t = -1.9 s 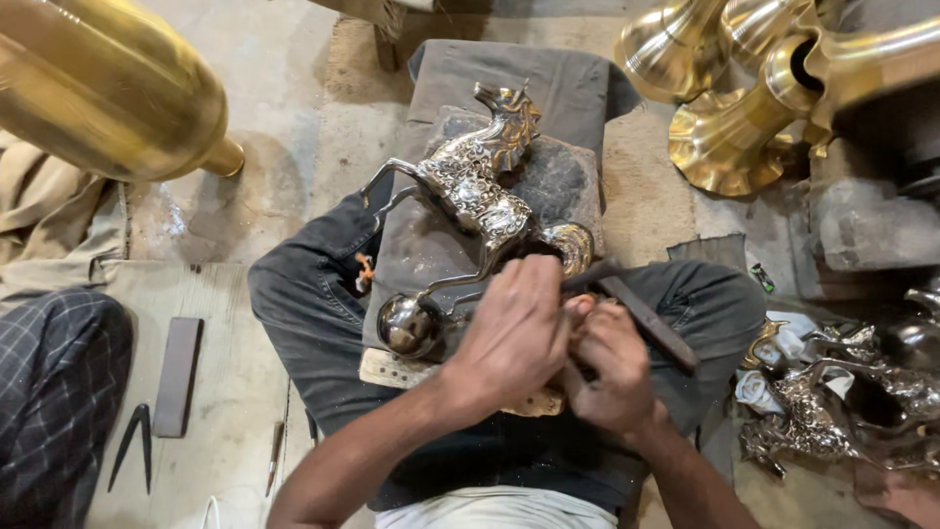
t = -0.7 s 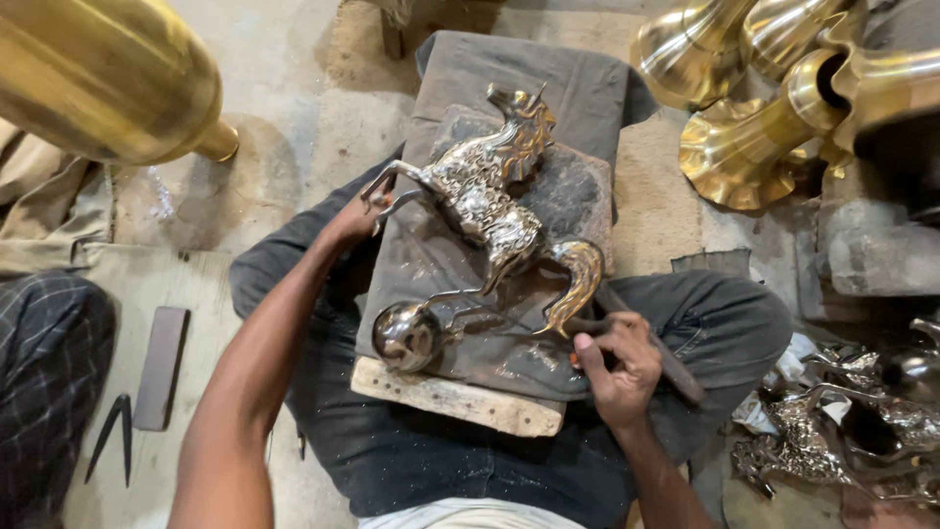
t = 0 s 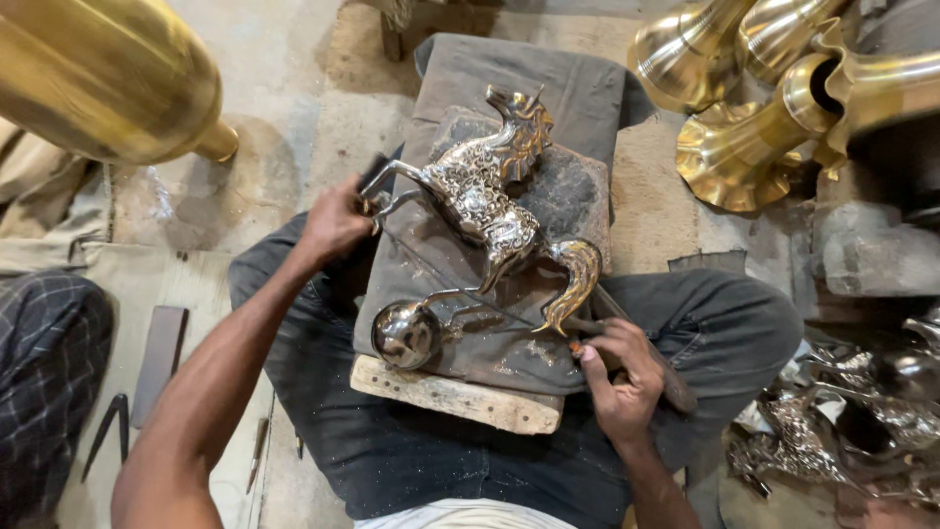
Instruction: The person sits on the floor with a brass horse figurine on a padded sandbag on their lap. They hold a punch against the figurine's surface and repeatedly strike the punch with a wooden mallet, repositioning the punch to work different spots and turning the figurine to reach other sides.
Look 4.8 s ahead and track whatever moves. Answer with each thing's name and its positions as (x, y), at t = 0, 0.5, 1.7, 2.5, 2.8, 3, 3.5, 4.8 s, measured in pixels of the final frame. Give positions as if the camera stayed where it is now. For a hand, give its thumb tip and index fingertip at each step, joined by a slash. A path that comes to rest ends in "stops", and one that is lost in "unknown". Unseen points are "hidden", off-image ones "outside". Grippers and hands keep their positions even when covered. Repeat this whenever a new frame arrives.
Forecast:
dark metal punch: (367, 182) (313, 178) (460, 235) (521, 247) (515, 245) (515, 248) (524, 247) (510, 252)
wooden mallet stick: (649, 351) (649, 351) (630, 314) (732, 207) (654, 206) (656, 216) (721, 195) (646, 242)
left hand: (386, 208)/(381, 176) (326, 216)/(326, 193) (464, 269)/(470, 224) (463, 280)/(520, 227) (463, 277)/(518, 221) (472, 277)/(522, 221) (474, 284)/(524, 228) (476, 286)/(526, 234)
right hand: (586, 348)/(591, 345) (606, 340)/(615, 331) (611, 329)/(638, 294) (669, 267)/(684, 226) (683, 234)/(694, 196) (692, 220)/(711, 188) (683, 211)/(696, 186) (681, 235)/(704, 208)

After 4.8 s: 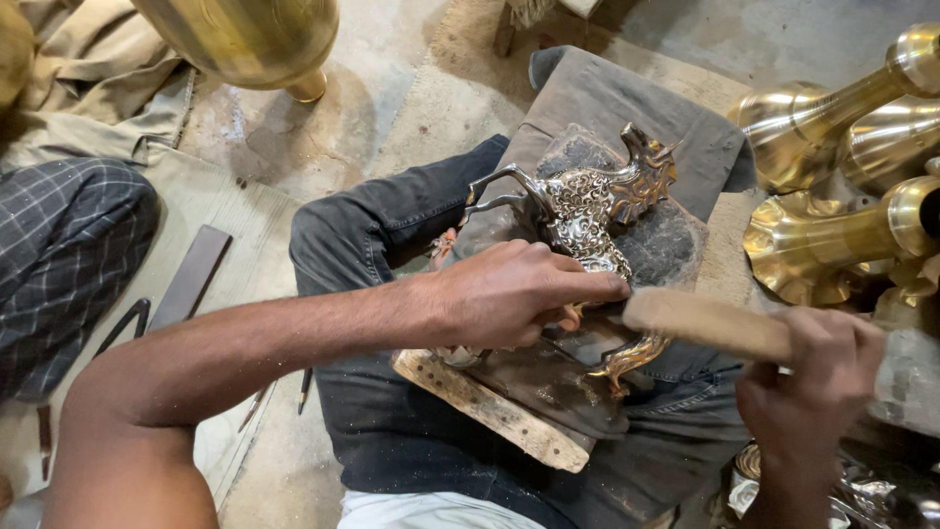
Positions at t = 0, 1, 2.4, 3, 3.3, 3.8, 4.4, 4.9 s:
dark metal punch: (604, 301) (605, 300) (601, 303) (583, 303) (590, 304) (580, 301) (561, 298) (557, 294)
wooden mallet stick: (727, 328) (734, 330) (728, 347) (692, 343) (751, 373) (801, 345) (674, 327) (668, 325)
left hand: (555, 322)/(629, 291) (550, 314)/(623, 291) (546, 313)/(603, 291) (538, 311)/(602, 286) (538, 314)/(599, 284) (532, 306)/(595, 278) (520, 305)/(585, 281) (523, 301)/(577, 278)
right hand: (762, 330)/(800, 314) (760, 340)/(795, 331) (724, 368)/(749, 344) (715, 373)/(760, 350) (712, 370)/(757, 336) (705, 355)/(748, 331) (704, 356)/(741, 330) (705, 363)/(721, 326)

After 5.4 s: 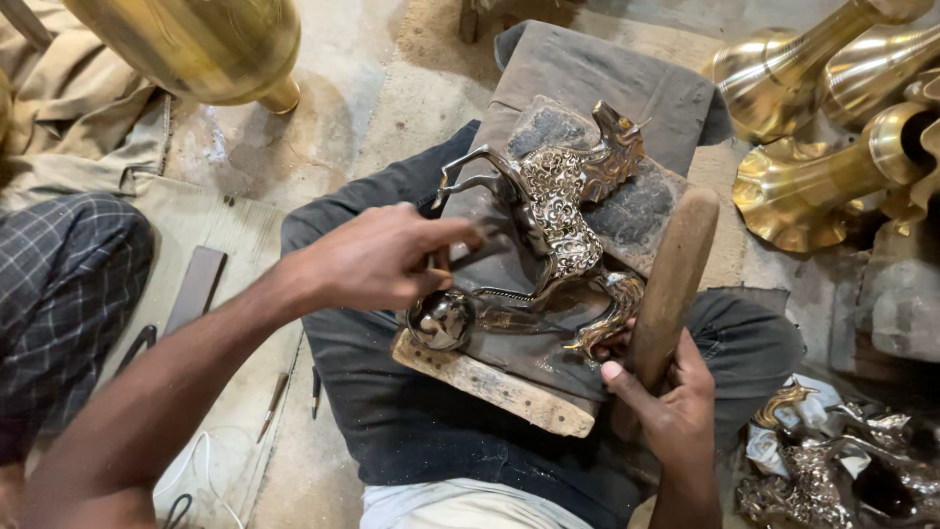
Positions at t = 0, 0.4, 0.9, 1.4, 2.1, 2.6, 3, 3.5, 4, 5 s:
dark metal punch: (473, 251) (460, 239) (539, 278) (523, 247) (585, 258) (574, 264) (564, 277) hidden hidden (554, 277)
wooden mallet stick: (665, 301) (663, 319) (730, 289) (667, 290) (747, 241) (811, 238) (684, 249) (688, 256) (687, 257) (679, 255)
left hand: (442, 282)/(471, 249) (478, 268)/(493, 220) (492, 283)/(553, 254) (505, 275)/(546, 232) (540, 277)/(601, 231) (530, 285)/(583, 239) (529, 288)/(584, 245) (529, 287)/(587, 239) (526, 287)/(583, 238) (516, 289)/(567, 245)
right hand: (608, 368)/(633, 325) (635, 359)/(659, 319) (690, 320)/(733, 278) (690, 334)/(717, 282) (739, 277)/(765, 246) (760, 239)/(783, 223) (748, 238)/(767, 217) (756, 251)/(776, 229) (754, 244)/(776, 222) (746, 253)/(770, 232)

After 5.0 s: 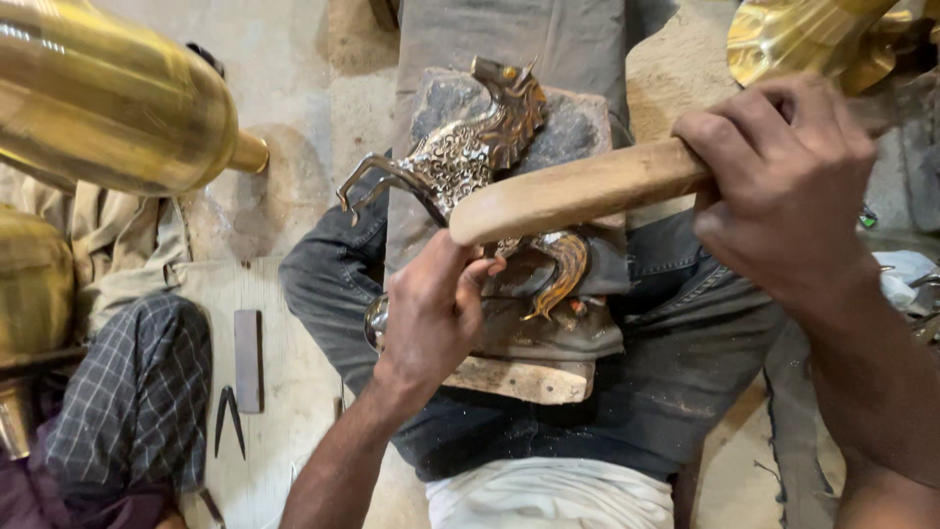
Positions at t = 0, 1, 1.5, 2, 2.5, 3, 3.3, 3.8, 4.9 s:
dark metal punch: (489, 250) (485, 252) (490, 248) (495, 244) (502, 253) (490, 234) (511, 237) (508, 229) (484, 241)
wooden mallet stick: (617, 181) (600, 181) (604, 184) (724, 128) (730, 138) (662, 215) (825, 98) (761, 109) (631, 139)
left hand: (460, 272)/(485, 214) (467, 270)/(480, 222) (461, 273)/(482, 224) (455, 286)/(485, 221) (453, 294)/(497, 228) (473, 258)/(494, 205) (468, 271)/(508, 212) (464, 270)/(504, 206) (466, 260)/(476, 206)
right hand: (693, 151)/(703, 120) (689, 156)/(689, 125) (685, 166)/(691, 130) (687, 146)/(694, 104) (701, 171)/(697, 142) (725, 225)/(715, 183) (707, 179)/(736, 142) (723, 131)/(729, 110) (712, 104)/(697, 68)

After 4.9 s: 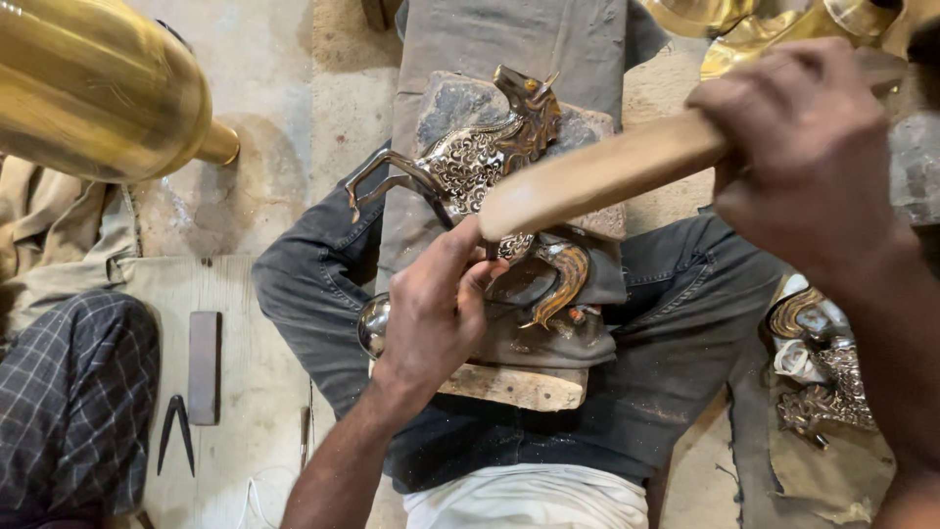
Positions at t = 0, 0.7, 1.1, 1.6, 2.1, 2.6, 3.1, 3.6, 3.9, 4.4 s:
brass horse figurine: (470, 173) (470, 173) (478, 178) (460, 185) (467, 192) (458, 159) stops
dark metal punch: (491, 248) (490, 258) (446, 91) (344, 65) (391, 94) (530, 140) (536, 145) (535, 138) stops
wooden mallet stick: (639, 159) (632, 182) (650, 90) (601, 66) (694, 119) (640, 143) (629, 102) (686, 71) (705, 74) (705, 73)
flat gray stone slab: (535, 150) (535, 150) (535, 150) (516, 191) (500, 226) (517, 218) stops
left hand: (469, 267)/(486, 214) (476, 266)/(484, 224) (440, 126)/(420, 132) (360, 98)/(370, 121) (392, 121)/(374, 112) (545, 201)/(540, 154) (543, 187)/(534, 123) (531, 183)/(537, 106) stops
right hand: (713, 132)/(708, 98) (708, 167)/(706, 120) (614, 158)/(645, 93) (574, 157)/(566, 117) (631, 190)/(645, 176) (655, 189)/(678, 132) (682, 150)/(680, 105) (726, 131)/(699, 93) (709, 132)/(702, 93) (710, 134)/(709, 85)

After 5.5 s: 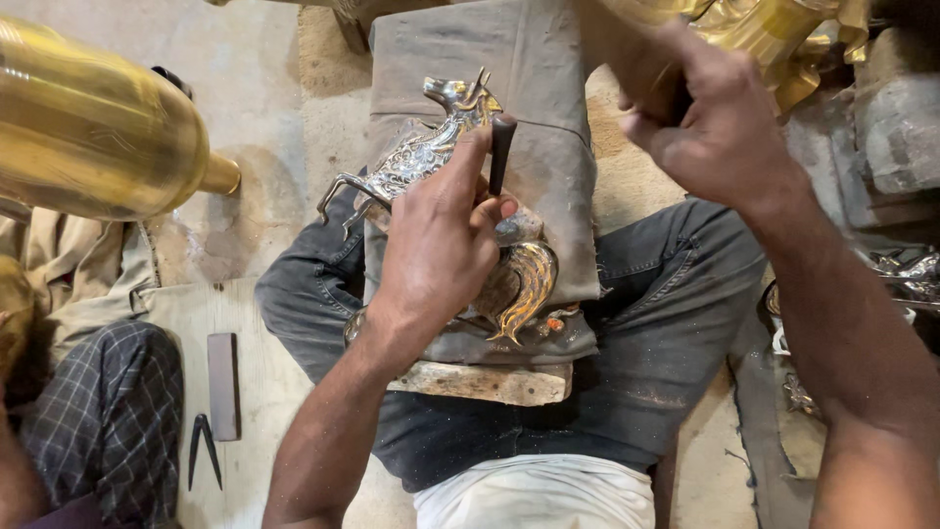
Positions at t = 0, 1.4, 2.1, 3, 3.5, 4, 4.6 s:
dark metal punch: (498, 159) (501, 178) (504, 191) (512, 196) (511, 201) (509, 208) (512, 209)
wooden mallet stick: (639, 59) (562, 111) (565, 134) (703, 72) (655, 121) (620, 141) (768, 85)
left hand: (492, 200)/(495, 124) (463, 225)/(502, 139) (469, 227)/(502, 152) (487, 235)/(511, 175) (479, 238)/(505, 191) (472, 244)/(509, 186) (480, 248)/(515, 192)
right hand: (632, 113)/(629, 58) (635, 119)/(631, 68) (639, 128)/(654, 80) (658, 128)/(674, 86) (693, 134)/(709, 93) (664, 125)/(674, 95) (687, 135)/(701, 91)

